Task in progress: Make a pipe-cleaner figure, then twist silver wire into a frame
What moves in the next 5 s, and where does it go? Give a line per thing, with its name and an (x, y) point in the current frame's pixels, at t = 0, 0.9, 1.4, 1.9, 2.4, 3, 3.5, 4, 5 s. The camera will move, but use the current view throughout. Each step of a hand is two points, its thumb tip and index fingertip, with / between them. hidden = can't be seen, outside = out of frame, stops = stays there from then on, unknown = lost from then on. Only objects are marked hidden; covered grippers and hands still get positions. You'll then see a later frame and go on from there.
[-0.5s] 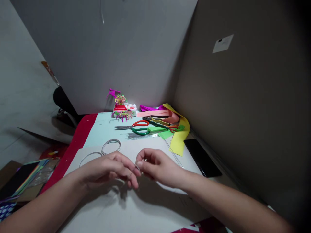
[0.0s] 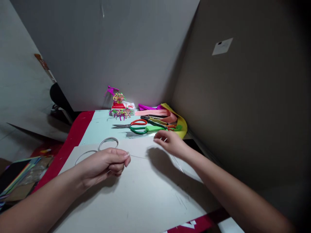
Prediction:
long silver wire: (127, 155) (118, 174) (119, 173) (115, 174) (117, 170) (121, 163) (130, 157) (131, 157) (135, 156)
short thin silver wire piece: hidden hidden (163, 138) (156, 135) (155, 137) (147, 147) (146, 150) (141, 154) (140, 155)
left hand: (130, 158)/(126, 168) (128, 156)/(132, 163) (127, 155)/(132, 159) (124, 154)/(131, 160) (126, 161)/(130, 173) (131, 158)/(144, 151) (131, 156)/(141, 159) (133, 157)/(133, 163) (131, 156)/(135, 163)
right hand: (154, 143)/(154, 144) (160, 131)/(161, 131) (160, 136)/(163, 130) (153, 135)/(156, 136) (149, 139)/(150, 140) (149, 146)/(149, 153) (149, 147)/(150, 152) (145, 151)/(145, 157) (149, 157)/(143, 155)

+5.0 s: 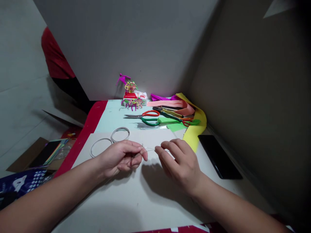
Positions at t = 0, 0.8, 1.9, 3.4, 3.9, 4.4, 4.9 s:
long silver wire: (147, 150) (148, 152) (153, 157) (152, 157) (149, 159) (149, 157) (151, 157)
short thin silver wire piece: (153, 150) (150, 154) (154, 159) (152, 157) hidden hidden hidden
left hand: (142, 149)/(147, 158) (150, 153)/(143, 165) (154, 157)/(154, 166) (153, 156)/(148, 164) (153, 158)/(150, 169) (154, 157)/(152, 167) (152, 159)/(149, 166)
right hand: (162, 153)/(156, 150) (160, 155)/(152, 147) (158, 154)/(157, 158) (160, 163)/(156, 162) (155, 163)/(153, 163) (155, 165)/(153, 164) (159, 164)/(153, 164)

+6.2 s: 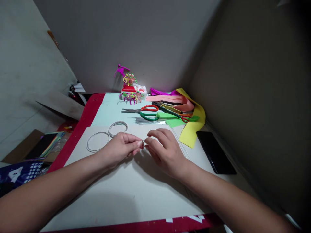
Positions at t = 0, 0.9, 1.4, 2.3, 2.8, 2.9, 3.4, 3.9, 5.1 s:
long silver wire: (144, 143) (152, 169) (153, 164) (147, 161) (150, 156) (150, 156) (156, 167) (151, 163) (147, 153)
left hand: (144, 143)/(138, 152) (152, 167)/(148, 178) (151, 165)/(150, 173) (143, 162)/(137, 173) (148, 158)/(149, 168) (149, 158)/(149, 167) (151, 162)/(144, 176) (151, 163)/(145, 175) (149, 151)/(145, 162)
right hand: (152, 145)/(147, 144) (159, 170)/(154, 169) (157, 163)/(155, 165) (149, 161)/(153, 163) (153, 157)/(155, 160) (153, 157)/(154, 160) (155, 163)/(153, 165) (156, 166)/(154, 165) (153, 153)/(152, 157)

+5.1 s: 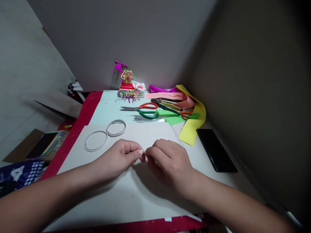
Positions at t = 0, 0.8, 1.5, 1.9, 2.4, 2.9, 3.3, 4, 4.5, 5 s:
long silver wire: (145, 153) (145, 149) (147, 158) (145, 155) (145, 156) (145, 159) (146, 155) (146, 161) (145, 157) (146, 157)
left hand: (146, 151)/(142, 163) (144, 147)/(144, 155) (147, 149)/(143, 161) (147, 151)/(141, 163) (144, 154)/(139, 168) (143, 158)/(142, 177) (146, 151)/(144, 166) (142, 160)/(144, 171) (142, 153)/(141, 166) (144, 156)/(143, 168)
right hand: (151, 154)/(149, 158) (148, 161)/(143, 158) (143, 159)/(148, 153) (146, 158)/(148, 159) (153, 156)/(145, 158) (156, 168)/(144, 162) (156, 161)/(148, 155) (152, 165)/(147, 162) (153, 162)/(145, 160) (154, 158)/(150, 160)

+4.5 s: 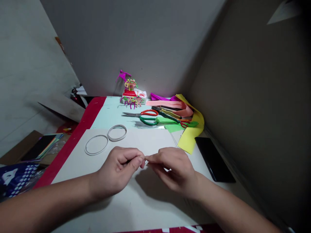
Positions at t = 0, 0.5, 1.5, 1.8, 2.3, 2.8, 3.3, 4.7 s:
long silver wire: (145, 161) (146, 161) (142, 177) (142, 180) (144, 179) (144, 169) (145, 166) (146, 161)
left hand: (143, 157)/(141, 170) (144, 160)/(143, 171) (144, 163)/(136, 177) (145, 163)/(134, 182) (145, 165)/(135, 185) (145, 160)/(136, 182) (147, 158)/(140, 183) (148, 155)/(136, 165)
right hand: (153, 166)/(145, 164) (154, 162)/(150, 164) (142, 168)/(144, 170) (142, 173)/(146, 173) (139, 180)/(148, 176) (141, 177)/(148, 174) (140, 175)/(149, 173) (152, 165)/(150, 169)

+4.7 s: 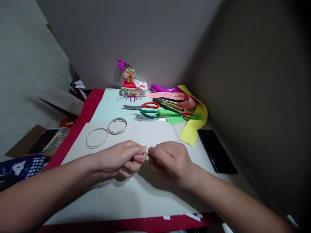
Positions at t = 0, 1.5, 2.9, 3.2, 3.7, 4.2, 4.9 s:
long silver wire: (146, 153) (147, 146) (144, 147) (145, 143) (141, 142) (139, 143) (138, 146)
left hand: (149, 147)/(136, 158) (146, 147)/(147, 161) (140, 147)/(147, 155) (133, 146)/(147, 151) (131, 147)/(144, 151) (135, 148)/(140, 152) (136, 150)/(138, 155)
right hand: (154, 157)/(151, 161) (150, 148)/(147, 145) (154, 146)/(149, 149) (155, 142)/(153, 145) (157, 140)/(155, 142) (157, 141)/(155, 143) (156, 142)/(157, 147)

